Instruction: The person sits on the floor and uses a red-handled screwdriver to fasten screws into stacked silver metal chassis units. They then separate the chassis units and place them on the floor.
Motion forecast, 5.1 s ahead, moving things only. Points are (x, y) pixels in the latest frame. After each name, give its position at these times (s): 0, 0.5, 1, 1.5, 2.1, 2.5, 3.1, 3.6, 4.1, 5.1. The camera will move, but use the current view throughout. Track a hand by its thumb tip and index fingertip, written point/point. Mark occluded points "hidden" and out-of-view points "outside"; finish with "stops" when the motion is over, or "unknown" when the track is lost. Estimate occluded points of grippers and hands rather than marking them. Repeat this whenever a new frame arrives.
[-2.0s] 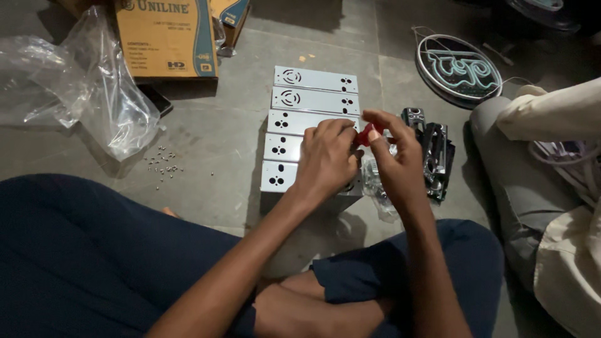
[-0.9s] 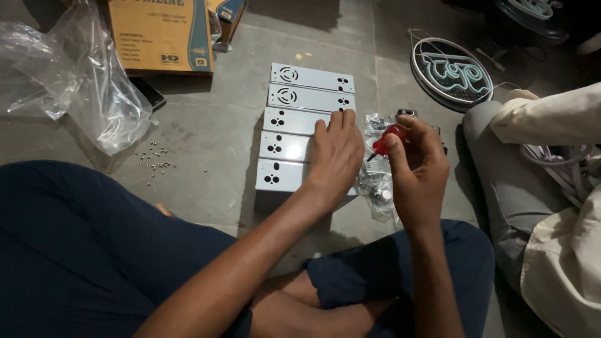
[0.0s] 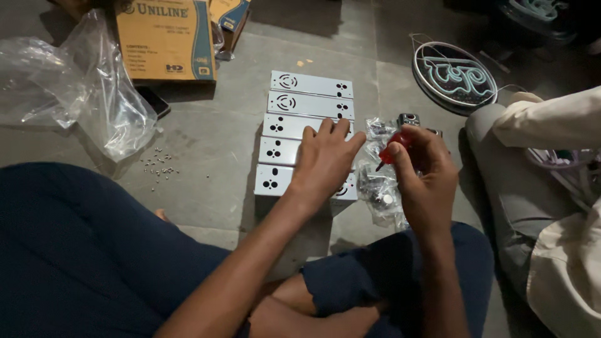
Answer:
red-handled screwdriver: (391, 152) (397, 145) (394, 146) (390, 150) (376, 158) (375, 158) (365, 171) (365, 168) (364, 165) (367, 161)
left hand: (340, 154)/(353, 141) (352, 156)/(345, 145) (286, 104)/(271, 106) (153, 145)/(145, 139) (279, 133)/(252, 114) (301, 159)/(277, 122) (300, 158)/(276, 119) (296, 152)/(276, 119) (291, 149)/(275, 121) (291, 143)/(276, 118)
right hand: (394, 147)/(402, 131) (403, 137)/(411, 122) (399, 139)/(407, 125) (397, 143)/(402, 130) (368, 157)/(380, 145) (367, 158)/(379, 146) (364, 183)/(350, 160) (361, 175)/(355, 150) (363, 174)/(351, 150) (364, 167)/(357, 140)

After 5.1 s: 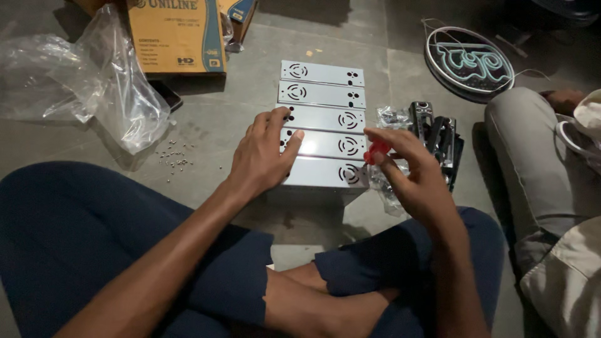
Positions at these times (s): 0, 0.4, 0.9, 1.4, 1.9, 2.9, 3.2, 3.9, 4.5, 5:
red-handled screwdriver: (376, 152) (375, 149) (385, 154) (380, 151) (379, 153) (382, 150) (396, 145) (412, 146) (407, 145) (406, 149)
left hand: (298, 135)/(283, 110) (309, 140)/(297, 110) (366, 169)/(364, 137) (366, 163)/(361, 150) (357, 168)/(361, 153) (362, 170)/(361, 158) (367, 169)/(359, 161) (193, 112)/(186, 115) (209, 154)/(203, 151) (213, 155)/(209, 153)
right hand: (372, 159)/(365, 131) (369, 156)/(364, 135) (375, 160)/(372, 137) (372, 159)/(372, 139) (371, 158)/(369, 134) (380, 156)/(380, 130) (393, 146)/(400, 124) (413, 147)/(420, 129) (407, 147)/(415, 127) (404, 149)/(410, 130)

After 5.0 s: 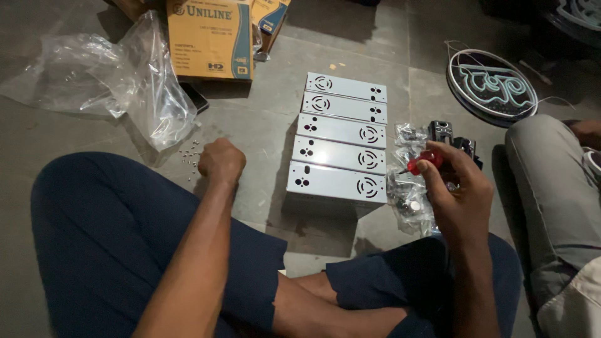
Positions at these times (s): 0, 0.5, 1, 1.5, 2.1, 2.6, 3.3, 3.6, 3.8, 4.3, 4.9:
red-handled screwdriver: (423, 162) (423, 182) hidden hidden hidden hidden hidden hidden (441, 201) hidden hidden
silver chassis with fan vent: (336, 183) (336, 183) (336, 185) (337, 209) (328, 234) (319, 261) (312, 261) (305, 266) (287, 236) (302, 228) (303, 224)
perforated silver chassis cover: hidden hidden hidden (339, 189) (327, 210) (325, 227) (322, 223) (326, 225) (348, 223) (421, 190) (326, 146)
left hand: (231, 158)/(226, 156) (266, 137)/(261, 169) (291, 148)/(290, 172) (293, 180)/(301, 206) (287, 197)/(291, 210) (278, 184)/(278, 188) (282, 191)/(297, 195) (283, 195)/(296, 200) (280, 189)/(291, 194) (274, 190)/(275, 195) (216, 133)/(280, 158)
right hand: (421, 162)/(428, 144) (444, 162)/(422, 165) (381, 185)/(375, 207) (385, 177)/(386, 214) (365, 211)/(366, 229) (356, 222)/(365, 230) (357, 211)/(366, 216) (380, 209)/(389, 216) (412, 206)/(422, 213) (512, 182)/(512, 187) (334, 211)/(344, 211)

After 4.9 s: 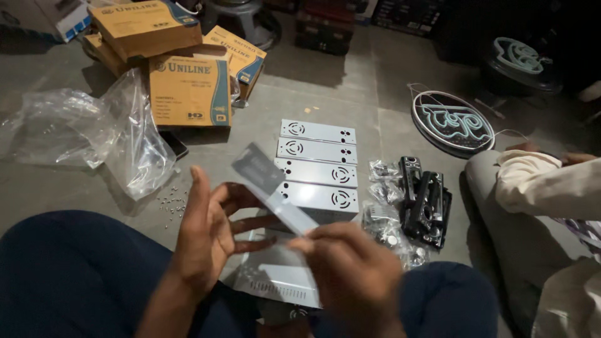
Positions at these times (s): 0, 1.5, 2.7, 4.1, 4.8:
silver chassis with fan vent: (277, 274) (277, 274) (277, 274) (277, 274) (245, 252)
silver chassis with fan vent: (317, 197) (306, 189) (311, 189) (297, 256) (297, 256)
perforated silver chassis cover: (282, 199) (348, 113) (350, 117) (350, 117) hidden
perforated silver chassis cover: hidden hidden (305, 208) (380, 121) (361, 119)
left hand: (195, 180)/(257, 199) (267, 196)/(260, 193) (274, 212)/(265, 189) (206, 170)/(231, 182) (252, 233)/(239, 242)
right hand: (304, 250)/(313, 249) (355, 139)/(356, 131) (350, 208)/(357, 195) (417, 121)/(411, 135) (360, 198)/(365, 216)

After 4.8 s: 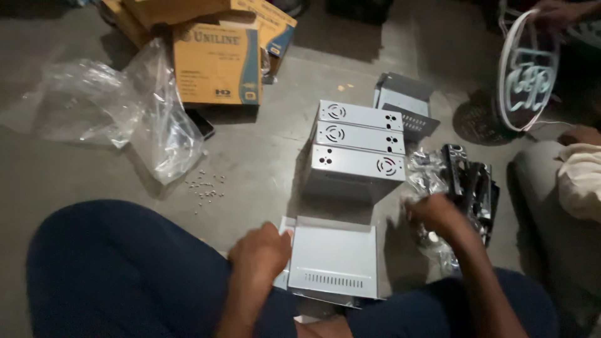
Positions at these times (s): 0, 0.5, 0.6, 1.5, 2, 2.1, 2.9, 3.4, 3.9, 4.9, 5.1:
silver chassis with fan vent: (333, 259) (321, 262) (321, 268) (360, 337) stops
silver chassis with fan vent: (358, 163) (358, 163) (358, 163) (359, 170) (360, 175) (360, 178) (342, 229) (340, 232) (336, 239) stops
perforated silver chassis cover: hidden hidden hidden hidden hidden hidden (345, 200) (346, 201) (343, 208) (399, 198) (409, 193)
left hand: (288, 230)/(273, 237) (280, 250)/(280, 247) (283, 248)/(281, 247) (322, 184)/(310, 171) (327, 190)/(307, 176) (329, 190)/(307, 178) (316, 217)/(311, 189) (312, 219)/(304, 191) (308, 219)/(301, 202) (309, 263)/(303, 251) (334, 282)/(326, 264)
right hand: (402, 197)/(406, 215) (349, 266)/(364, 268) (351, 269)/(364, 273) (402, 186)/(411, 170) (419, 193)/(411, 198) (421, 193)/(411, 203) (379, 221)/(386, 227) (372, 219)/(388, 212) (372, 199)/(384, 193) (455, 197)/(449, 205) (465, 191)/(458, 202)

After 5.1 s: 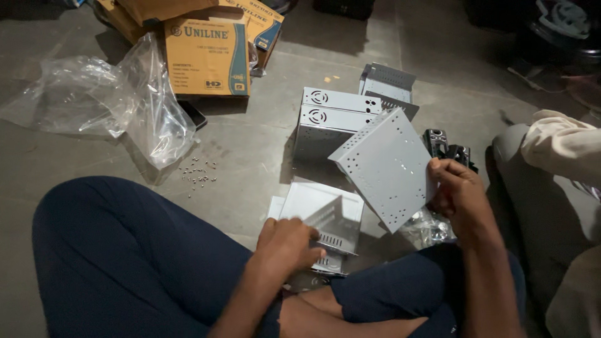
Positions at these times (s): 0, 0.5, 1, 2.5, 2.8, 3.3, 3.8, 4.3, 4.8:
silver chassis with fan vent: (321, 218) (308, 234) stops
silver chassis with fan vent: (336, 119) (336, 119) (336, 119) (336, 119) (336, 119) (332, 129) (332, 149) (335, 146) (338, 148)
perforated silver chassis cover: (387, 169) (380, 173) (353, 160) (380, 78) (391, 90) stops
left hand: (320, 252)/(313, 238) (316, 271)/(293, 261) (345, 187)/(339, 182) (305, 169)/(315, 171) (308, 173)/(304, 167) (313, 145)/(287, 126) (318, 155)/(287, 133) (322, 156)/(289, 149) (325, 157)/(286, 157)
right hand: (436, 163)/(430, 173) (427, 163)/(426, 174) (409, 161)/(403, 167) (394, 91)/(391, 63) (391, 100)/(400, 98) (360, 151)/(379, 132) (353, 161)/(363, 146) (361, 153)/(367, 144) (363, 149)/(369, 150)

